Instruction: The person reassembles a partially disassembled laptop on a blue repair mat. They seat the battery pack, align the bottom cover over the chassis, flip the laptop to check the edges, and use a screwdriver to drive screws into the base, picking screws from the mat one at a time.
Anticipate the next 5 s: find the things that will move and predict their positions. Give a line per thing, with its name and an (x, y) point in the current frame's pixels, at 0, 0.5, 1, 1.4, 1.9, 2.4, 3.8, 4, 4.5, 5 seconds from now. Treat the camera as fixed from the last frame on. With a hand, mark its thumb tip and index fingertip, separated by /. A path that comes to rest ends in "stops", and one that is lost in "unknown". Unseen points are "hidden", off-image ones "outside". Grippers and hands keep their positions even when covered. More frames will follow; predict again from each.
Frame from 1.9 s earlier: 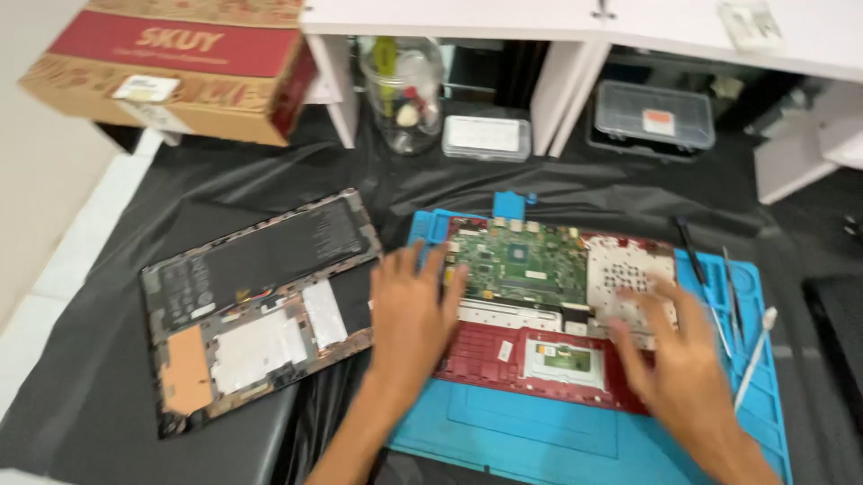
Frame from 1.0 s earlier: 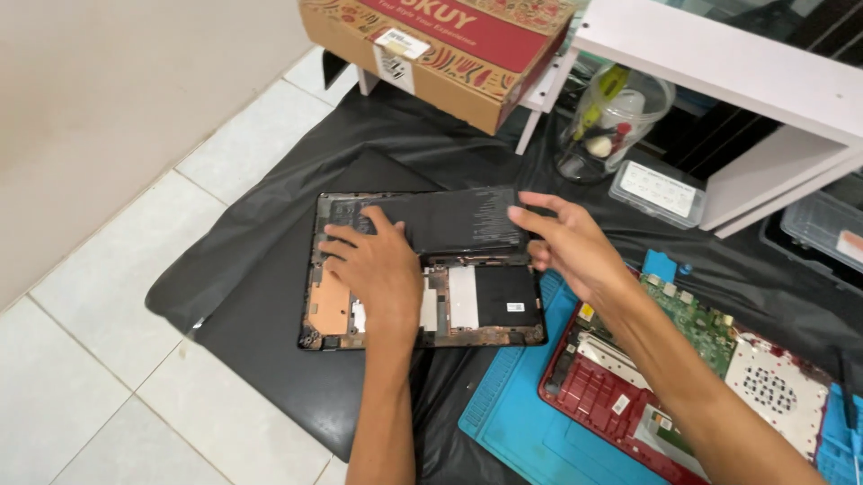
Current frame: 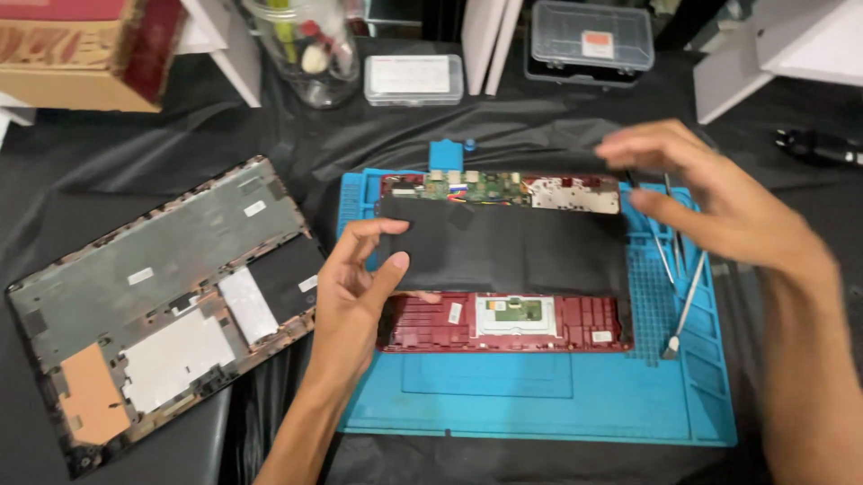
flat black laptop battery: (502, 248) (518, 242) (499, 295) (498, 304) (518, 304) (512, 307) (504, 305) (503, 312) (513, 306) (513, 306)
black screwdriver with blue cap: (653, 229) (653, 229) (653, 229) (653, 229) (653, 229) (653, 229) (653, 229) (653, 229) (663, 184) (660, 184)
left hand: (406, 254)/(405, 225) (408, 259)/(403, 228) (344, 310)/(348, 293) (370, 339)/(379, 313) (428, 373)/(447, 336) (438, 353)/(438, 309) (467, 295)/(459, 253) (468, 295)/(459, 265) (470, 289)/(464, 256) (476, 289)/(468, 255)
right hand: (640, 216)/(604, 161) (535, 255)/(545, 181) (515, 327)/(516, 253) (513, 335)/(510, 260) (541, 313)/(521, 264) (555, 356)/(553, 299) (512, 358)/(530, 305) (508, 362)/(528, 310) (643, 206)/(657, 185) (648, 189)/(658, 172)

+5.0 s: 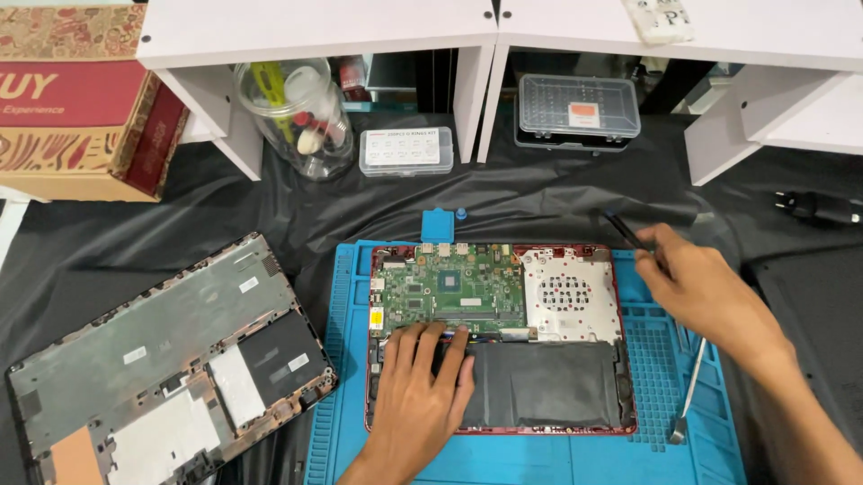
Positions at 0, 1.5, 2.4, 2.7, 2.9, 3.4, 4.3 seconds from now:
black laptop bottom cover: (173, 375) (173, 375) (196, 372) (465, 253) (523, 328) (540, 368) (574, 388)
black rectangular access panel: (182, 424) (182, 424) (134, 434) (371, 303) (486, 306) (511, 352) (557, 370)
black screwdriver with blue cap: (645, 256) (609, 229) stops
left hand: (469, 366)/(459, 330) (433, 352)/(414, 306) (212, 477)/(211, 410) (350, 308)/(338, 232) (456, 217)/(474, 180) (519, 243)/(535, 232) (544, 252)/(554, 259)

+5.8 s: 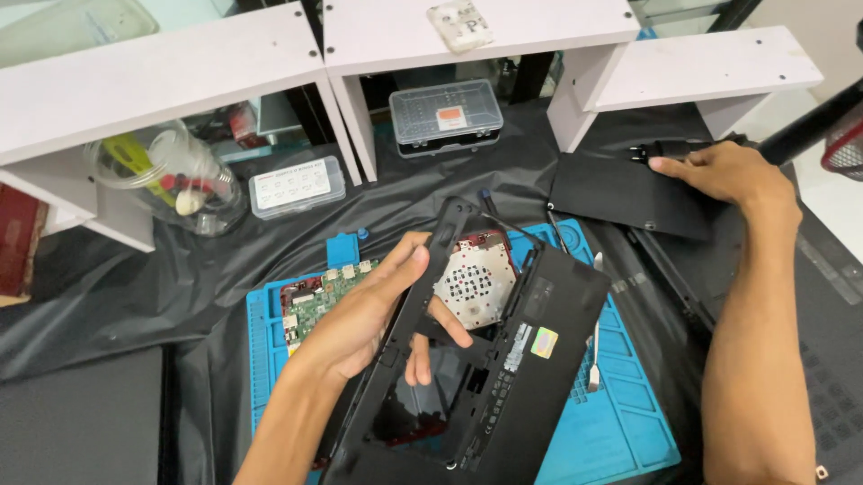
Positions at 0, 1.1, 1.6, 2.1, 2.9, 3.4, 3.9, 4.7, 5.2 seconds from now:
black laptop bottom cover: (479, 370) (531, 179) (481, 195) (450, 270) (426, 345) (431, 344) (443, 347) (446, 347) (434, 345)
black rectangular access panel: (631, 195) (648, 210) stops
left hand: (417, 242)/(455, 243) (169, 204)/(266, 198) (297, 244)/(289, 221) (300, 278)/(290, 243) (272, 357)/(266, 326) (277, 355)/(272, 326) (280, 355)/(279, 324) (286, 359)/(285, 338) (290, 358)/(291, 343)
right hand: (654, 167)/(686, 171) (636, 112)/(616, 89) (615, 112)/(607, 98) (581, 206)/(575, 192) (535, 274)/(535, 241) (541, 272)/(541, 237) (560, 265)/(552, 228) (563, 256)/(561, 226) (569, 258)/(558, 231)

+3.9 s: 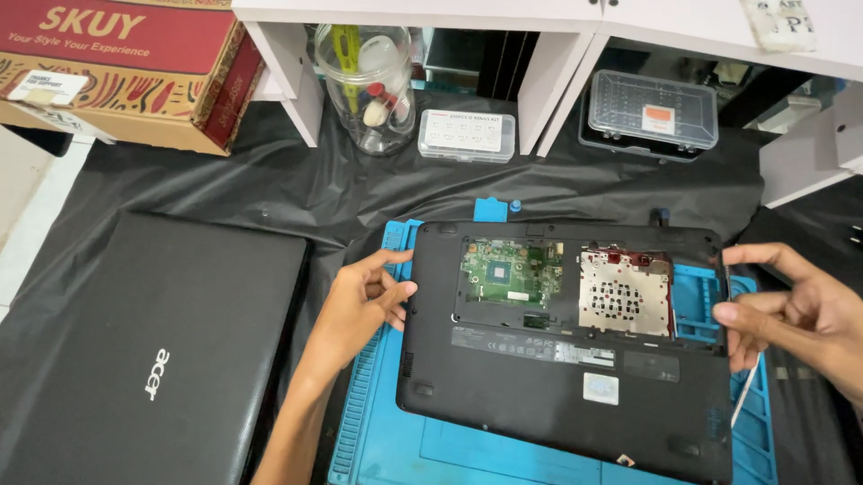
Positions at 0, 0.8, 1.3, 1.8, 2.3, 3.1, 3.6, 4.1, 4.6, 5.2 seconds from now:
black laptop bottom cover: (566, 344) (567, 344) (563, 339) (540, 337) (551, 337) (579, 341) (581, 344) (577, 341) (560, 342) (554, 346)
left hand: (412, 287)/(415, 256) (415, 292)/(415, 272) (417, 293)/(416, 278) (424, 293)/(418, 277) (437, 289)/(416, 276) (445, 276)/(426, 257) (521, 285)/(552, 255) (502, 286)/(549, 265) (494, 296)/(561, 266) (526, 341)/(549, 279)
right hand: (727, 311)/(726, 268) (731, 302)/(734, 269) (758, 311)/(746, 275) (708, 307)/(697, 299) (654, 292)/(661, 268) (709, 258)/(723, 224) (720, 263)/(723, 221) (716, 264)/(719, 227) (683, 274)/(684, 244) (674, 277)/(680, 251)

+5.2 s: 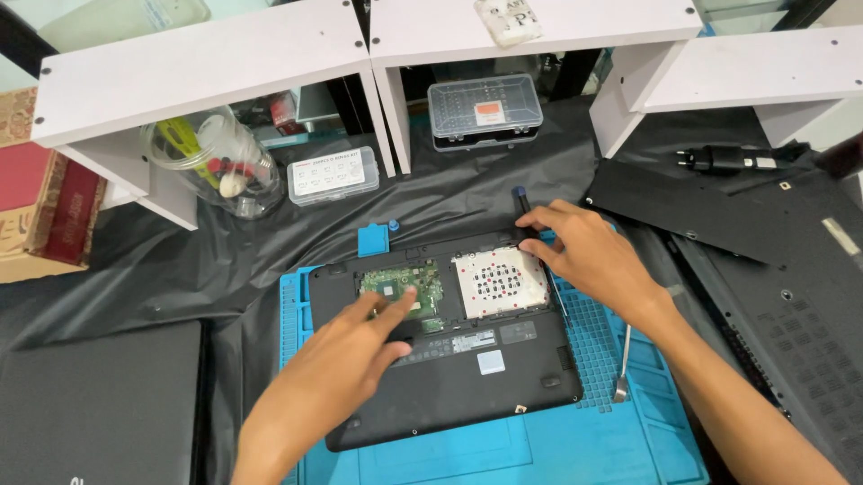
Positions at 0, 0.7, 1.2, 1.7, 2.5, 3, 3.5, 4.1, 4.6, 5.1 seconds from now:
black laptop bottom cover: (445, 339) (438, 342) (441, 336) (443, 333) (396, 290) (399, 287) (393, 329) (395, 310) (372, 272) (400, 288)
red laptop chassis with motherboard: (438, 317) (438, 317) (438, 317) (437, 309) (391, 252) (397, 267) (394, 306) (396, 292) (370, 238) (399, 262)
black screwdriver with blue cap: (523, 209) (547, 248) (559, 242) (549, 223) stops
left hand: (402, 345)/(410, 284) (320, 305)/(302, 277) (317, 317)/(303, 299) (323, 322)/(306, 299) (236, 325)/(229, 317) (304, 337)/(241, 286) (373, 356)/(315, 324) (360, 340)/(306, 310) (256, 319)/(192, 286) (275, 353)/(263, 343)
right hand: (520, 248)/(521, 224) (546, 233)/(542, 225) (550, 241)/(543, 224) (527, 247)/(539, 222) (566, 221)/(556, 199) (546, 266)/(539, 230) (500, 333)/(507, 283) (551, 299)/(546, 256) (526, 253)/(521, 225) (523, 309)/(515, 268)

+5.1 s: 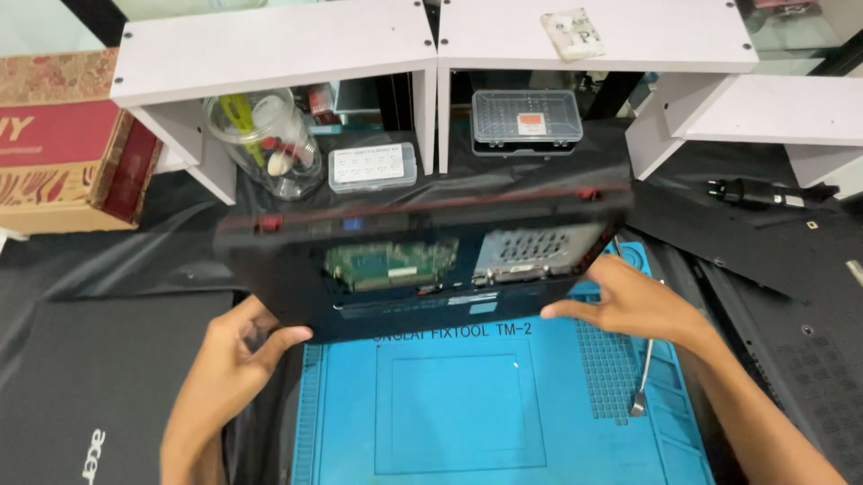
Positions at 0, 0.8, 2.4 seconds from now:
black laptop bottom cover: (431, 280) (438, 390) (385, 340)
red laptop chassis with motherboard: (431, 256) (434, 358) (392, 362)
left hand: (305, 330)/(294, 320) (296, 430)/(280, 386) (374, 371)/(351, 332)
right hand: (549, 313)/(544, 273) (557, 373)/(539, 372) (464, 359)/(462, 337)

